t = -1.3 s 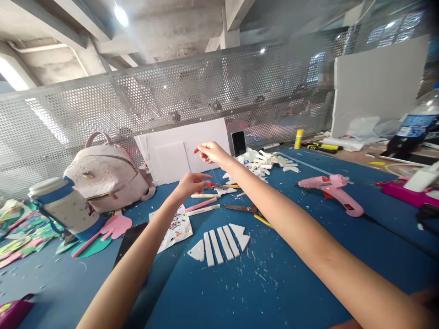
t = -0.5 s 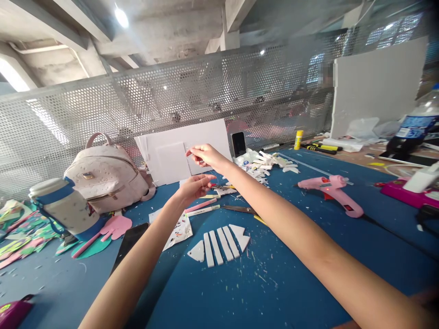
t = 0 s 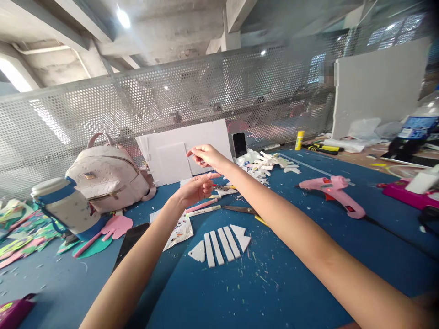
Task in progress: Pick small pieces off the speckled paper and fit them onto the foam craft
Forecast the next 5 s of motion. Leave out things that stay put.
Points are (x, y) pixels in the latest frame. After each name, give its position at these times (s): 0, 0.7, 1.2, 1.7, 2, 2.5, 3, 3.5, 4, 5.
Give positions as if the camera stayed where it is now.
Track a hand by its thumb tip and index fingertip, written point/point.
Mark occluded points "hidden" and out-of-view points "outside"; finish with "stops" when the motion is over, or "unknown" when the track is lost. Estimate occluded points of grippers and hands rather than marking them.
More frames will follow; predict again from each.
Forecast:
thin clear thread: (204, 170) (199, 170) (201, 168) (203, 166) (202, 165) (201, 165) (199, 159) (196, 157) (191, 154) (189, 149)
left hand: (212, 175)/(219, 175) (212, 172)/(213, 175) (211, 173)/(210, 174) (209, 176)/(209, 176) (210, 178)/(210, 178) (206, 176)/(200, 180) (184, 170)/(184, 175) (174, 166)/(176, 172) (162, 155)/(152, 169) (151, 156)/(152, 159)
right hand: (192, 151)/(188, 157) (190, 156)/(187, 164) (195, 152)/(191, 160) (198, 145)/(193, 153) (198, 145)/(193, 153) (198, 146)/(194, 154) (218, 141)/(212, 147) (220, 143)/(215, 148) (222, 143)/(216, 149) (230, 138)/(224, 143)

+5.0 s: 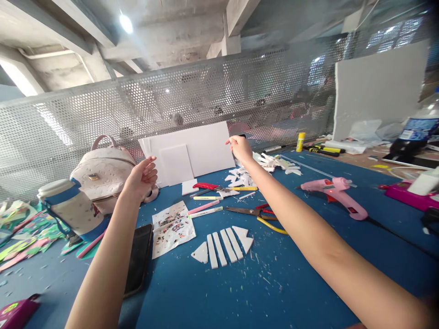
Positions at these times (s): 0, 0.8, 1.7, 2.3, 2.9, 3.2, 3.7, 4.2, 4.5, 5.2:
thin clear thread: (191, 151) (183, 163) (191, 164) (194, 163) (188, 184) (188, 183) (185, 187) (194, 185) (198, 184) (195, 178)
left hand: (154, 158)/(155, 161) (180, 163)/(182, 169) (174, 160)/(174, 167) (156, 154)/(157, 161) (178, 201)/(182, 205) (179, 201)/(183, 202) (184, 197)/(187, 200) (184, 187)/(186, 190) (192, 190)/(188, 194) (189, 184)/(188, 185)
right hand: (231, 140)/(225, 145) (186, 160)/(186, 167) (206, 159)/(206, 164) (217, 162)/(216, 166) (190, 165)/(188, 168) (196, 172)/(184, 165) (188, 178)/(178, 180) (202, 178)/(203, 182) (205, 175)/(206, 179) (202, 171)/(202, 177)

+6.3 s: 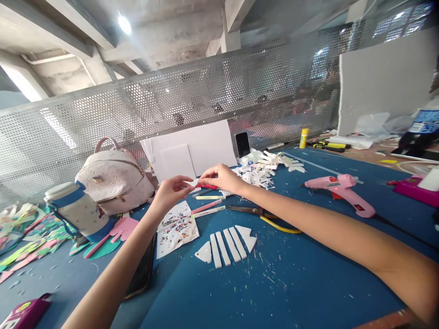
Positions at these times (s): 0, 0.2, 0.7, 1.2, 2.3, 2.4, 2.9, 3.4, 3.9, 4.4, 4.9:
thin clear thread: (196, 183) (195, 183) (191, 182) (189, 182) (189, 179) (190, 179) (190, 180) (189, 184) (187, 182) (190, 183) (196, 181)
left hand: (196, 188)/(194, 183) (189, 184)/(191, 183) (191, 184)/(191, 190) (181, 179)/(181, 182) (180, 177)/(182, 180) (180, 177)/(183, 179) (177, 176)/(181, 176) (180, 184)/(179, 189) (173, 179)/(175, 182) (179, 184)/(177, 194) (180, 175)/(178, 185)
right hand: (198, 183)/(199, 185) (199, 184)/(199, 187) (194, 183)/(189, 181) (199, 198)/(197, 200) (198, 185)/(195, 180) (197, 188)/(195, 184) (197, 184)/(199, 185) (199, 182)/(201, 183) (200, 182)/(202, 183) (200, 180)/(203, 180) (199, 184)/(202, 185)

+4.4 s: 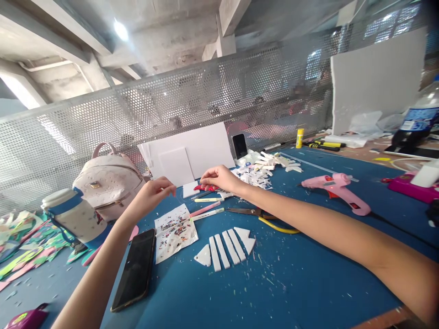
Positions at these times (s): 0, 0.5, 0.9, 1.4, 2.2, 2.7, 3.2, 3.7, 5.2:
scissors with red and yellow handles: (261, 215) (261, 215) (261, 215) (261, 214) (210, 201) (238, 196) (269, 217) (274, 225) (274, 225)
thin clear thread: (187, 186) (193, 183) (190, 186) (184, 184) (184, 186) (181, 180) (192, 182) (206, 200) (222, 212)
left hand: (177, 188)/(175, 197) (177, 178)/(175, 189) (179, 179)/(182, 187) (176, 178)/(182, 184) (180, 178)/(185, 186) (173, 175)/(179, 181) (184, 178)/(190, 186) (204, 202)/(209, 213) (216, 226)/(220, 229)
right hand: (197, 183)/(201, 183) (197, 187)/(200, 187) (218, 178)/(213, 177) (287, 215)/(278, 214) (211, 207)/(224, 194) (242, 197)/(256, 198) (272, 210)/(276, 209) (213, 198)/(208, 199) (230, 177)/(232, 184)

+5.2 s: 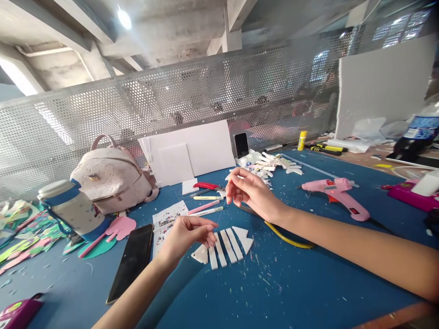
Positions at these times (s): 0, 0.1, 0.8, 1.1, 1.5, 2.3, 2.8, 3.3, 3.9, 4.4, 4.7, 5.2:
thin clear thread: (222, 212) (222, 218) (215, 221) (212, 222) (212, 226) (211, 224) (210, 223) (211, 226) (212, 219) (212, 218) (216, 225) (222, 218)
left hand: (215, 225)/(219, 228) (219, 231)/(222, 233) (215, 223)/(218, 228) (212, 220)/(213, 223) (212, 225)/(210, 226) (212, 223)/(210, 217) (214, 224)/(211, 225) (213, 225)/(212, 227) (211, 222)/(210, 224) (207, 222)/(208, 224) (216, 235)/(218, 243) (221, 242)/(222, 249)
right hand: (232, 177)/(234, 184) (228, 182)/(229, 190) (213, 216)/(217, 208) (212, 221)/(218, 222) (213, 227)/(211, 215) (213, 225)/(214, 216) (212, 223)/(214, 217) (210, 230)/(213, 218) (214, 216)/(212, 218) (212, 215)/(220, 218) (215, 212)/(219, 215) (223, 188)/(229, 192)

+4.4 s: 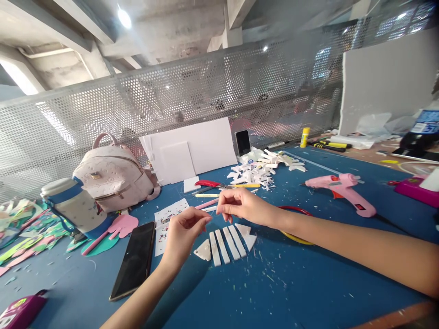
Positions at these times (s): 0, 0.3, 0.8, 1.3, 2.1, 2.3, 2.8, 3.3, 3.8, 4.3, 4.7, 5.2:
thin clear thread: (215, 215) (219, 222) (225, 214) (216, 220) (218, 230) (218, 230) (216, 227) (215, 207) (214, 209) (213, 218) (214, 209) (210, 203)
left hand: (210, 218)/(211, 221) (219, 231)/(221, 239) (224, 239)/(225, 245) (213, 223)/(213, 232) (220, 238)/(218, 244) (221, 236)/(218, 244) (220, 235)/(217, 243) (208, 212)/(207, 220) (208, 214)/(206, 223) (216, 220)/(215, 229) (208, 213)/(210, 218) (200, 207)/(200, 212)
right hand: (215, 211)/(223, 214) (218, 208)/(222, 211) (226, 185)/(232, 189) (219, 204)/(209, 205) (218, 223)/(214, 221) (217, 225)/(217, 227) (219, 218)/(213, 221) (226, 200)/(223, 202) (224, 204)/(220, 201) (216, 224)/(211, 217) (221, 206)/(222, 209) (224, 199)/(224, 200)

